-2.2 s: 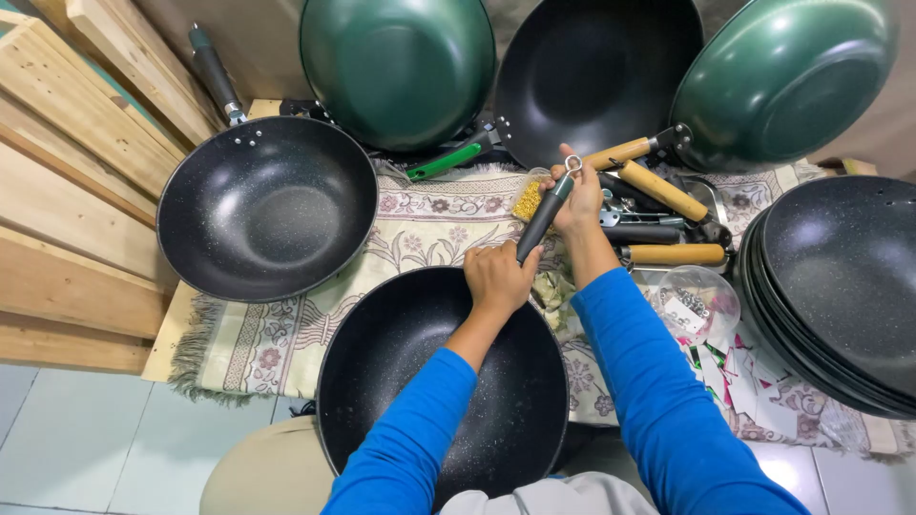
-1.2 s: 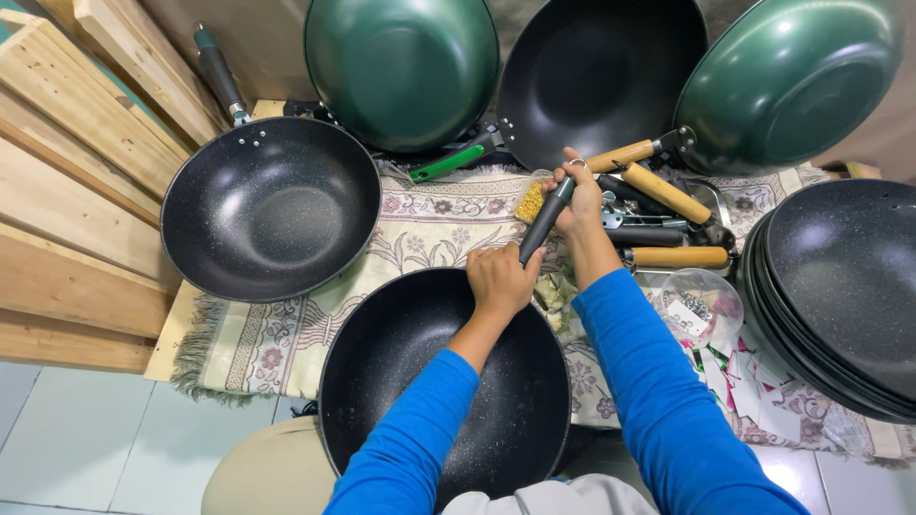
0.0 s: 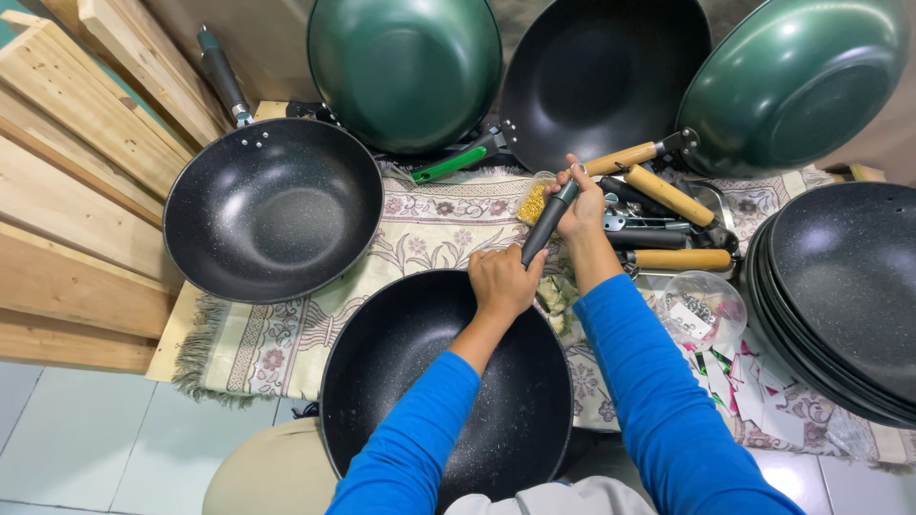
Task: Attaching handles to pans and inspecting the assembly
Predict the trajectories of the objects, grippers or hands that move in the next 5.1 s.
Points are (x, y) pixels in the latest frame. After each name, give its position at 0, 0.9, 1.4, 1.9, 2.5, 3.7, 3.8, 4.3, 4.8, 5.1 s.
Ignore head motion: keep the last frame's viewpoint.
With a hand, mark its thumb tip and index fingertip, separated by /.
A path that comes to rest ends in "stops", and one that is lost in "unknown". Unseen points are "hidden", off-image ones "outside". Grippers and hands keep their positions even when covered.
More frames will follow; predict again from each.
right hand: (574, 165)/(568, 154) (593, 170)/(564, 154) (569, 164)/(567, 156) (584, 161)/(571, 147) (591, 167)/(567, 152) (585, 159)/(572, 160) (580, 160)/(572, 158) stops

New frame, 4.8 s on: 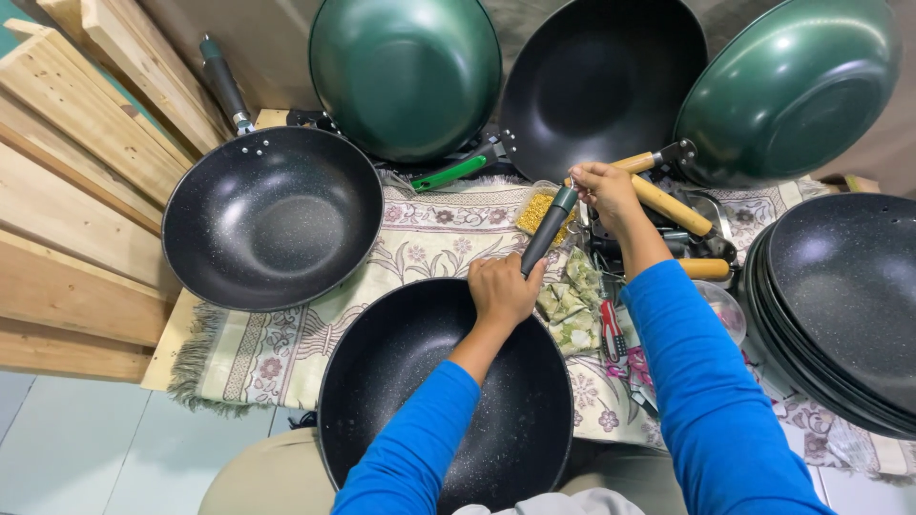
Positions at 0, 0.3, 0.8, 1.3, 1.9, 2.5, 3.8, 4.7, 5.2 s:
right hand: (569, 167)/(571, 169) (569, 169)/(572, 167) (564, 176)/(568, 168) (570, 171)/(572, 164) (569, 169)/(572, 167) (569, 170)/(573, 171) (564, 172)/(566, 165) (590, 173)/(563, 157) (595, 163)/(565, 157)

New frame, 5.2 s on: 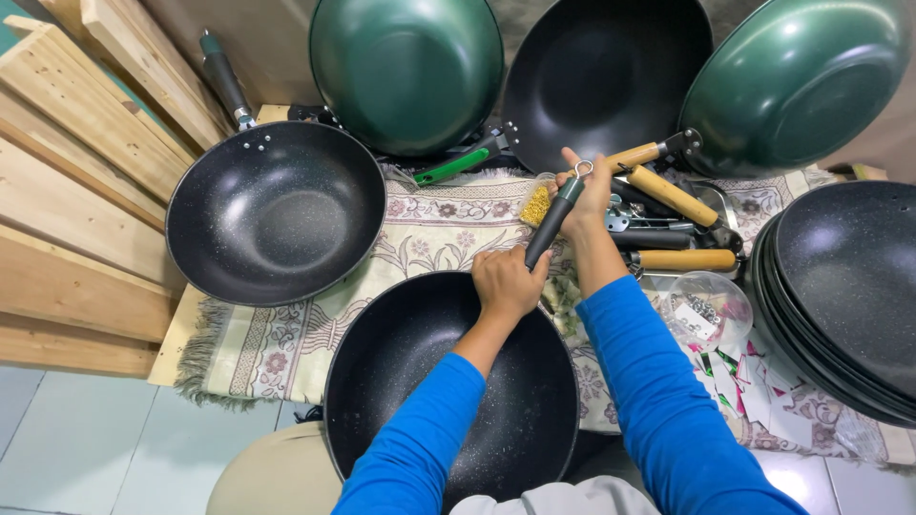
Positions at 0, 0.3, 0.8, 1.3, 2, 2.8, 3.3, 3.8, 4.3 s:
right hand: (597, 155)/(566, 149) (592, 160)/(568, 148) (572, 170)/(576, 162) (597, 159)/(577, 159) (600, 158)/(573, 151) (597, 164)/(571, 154) (600, 164)/(575, 158) (605, 164)/(575, 157) (592, 161)/(575, 157)

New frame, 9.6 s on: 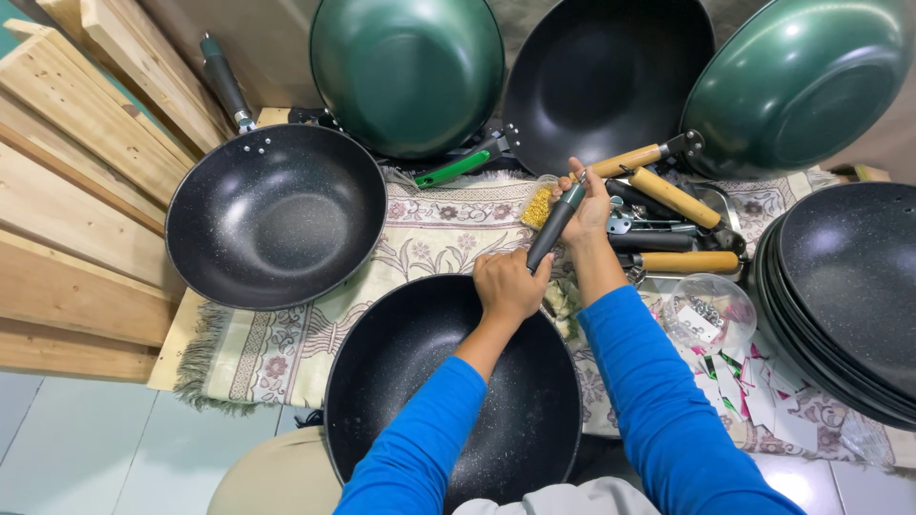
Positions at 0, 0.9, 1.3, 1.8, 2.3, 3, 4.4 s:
right hand: (589, 168)/(571, 158) (575, 166)/(570, 164) (573, 165)/(564, 160) (567, 175)/(569, 163) (594, 168)/(572, 157) (590, 168)/(572, 160) (593, 178)/(576, 158)

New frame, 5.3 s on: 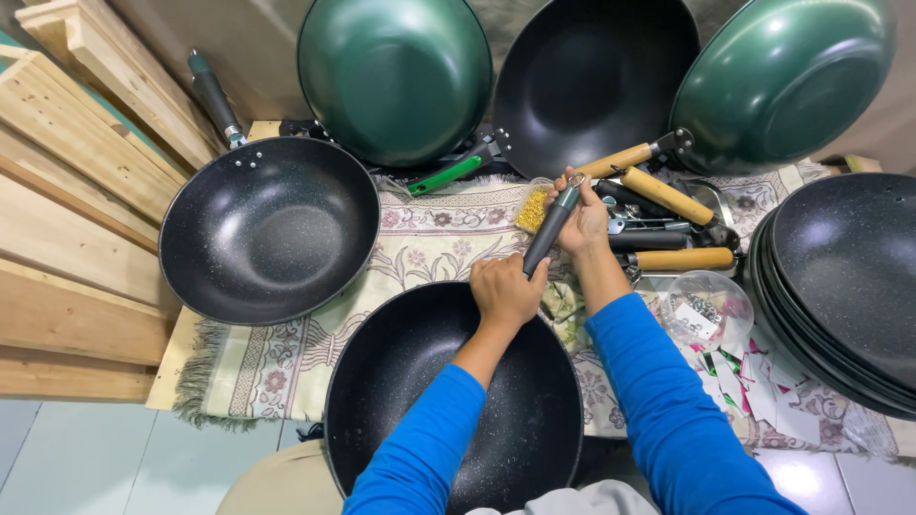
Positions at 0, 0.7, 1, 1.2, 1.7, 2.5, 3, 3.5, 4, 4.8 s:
left hand: (547, 263)/(520, 275) (547, 263)/(520, 275) (547, 263)/(520, 276) (547, 262)/(521, 276) (548, 262)/(521, 274) (546, 262)/(520, 274) (548, 262)/(521, 274) (550, 262)/(523, 275) (551, 264)/(523, 275) (560, 248)/(537, 235)
right hand: (587, 174)/(565, 166) (564, 176)/(579, 182) (576, 163)/(573, 177) (586, 169)/(577, 184) (584, 164)/(562, 167) (584, 168)/(564, 166) (587, 174)/(563, 160) (586, 169)/(566, 172) (566, 180)/(583, 179) (582, 173)/(575, 174)

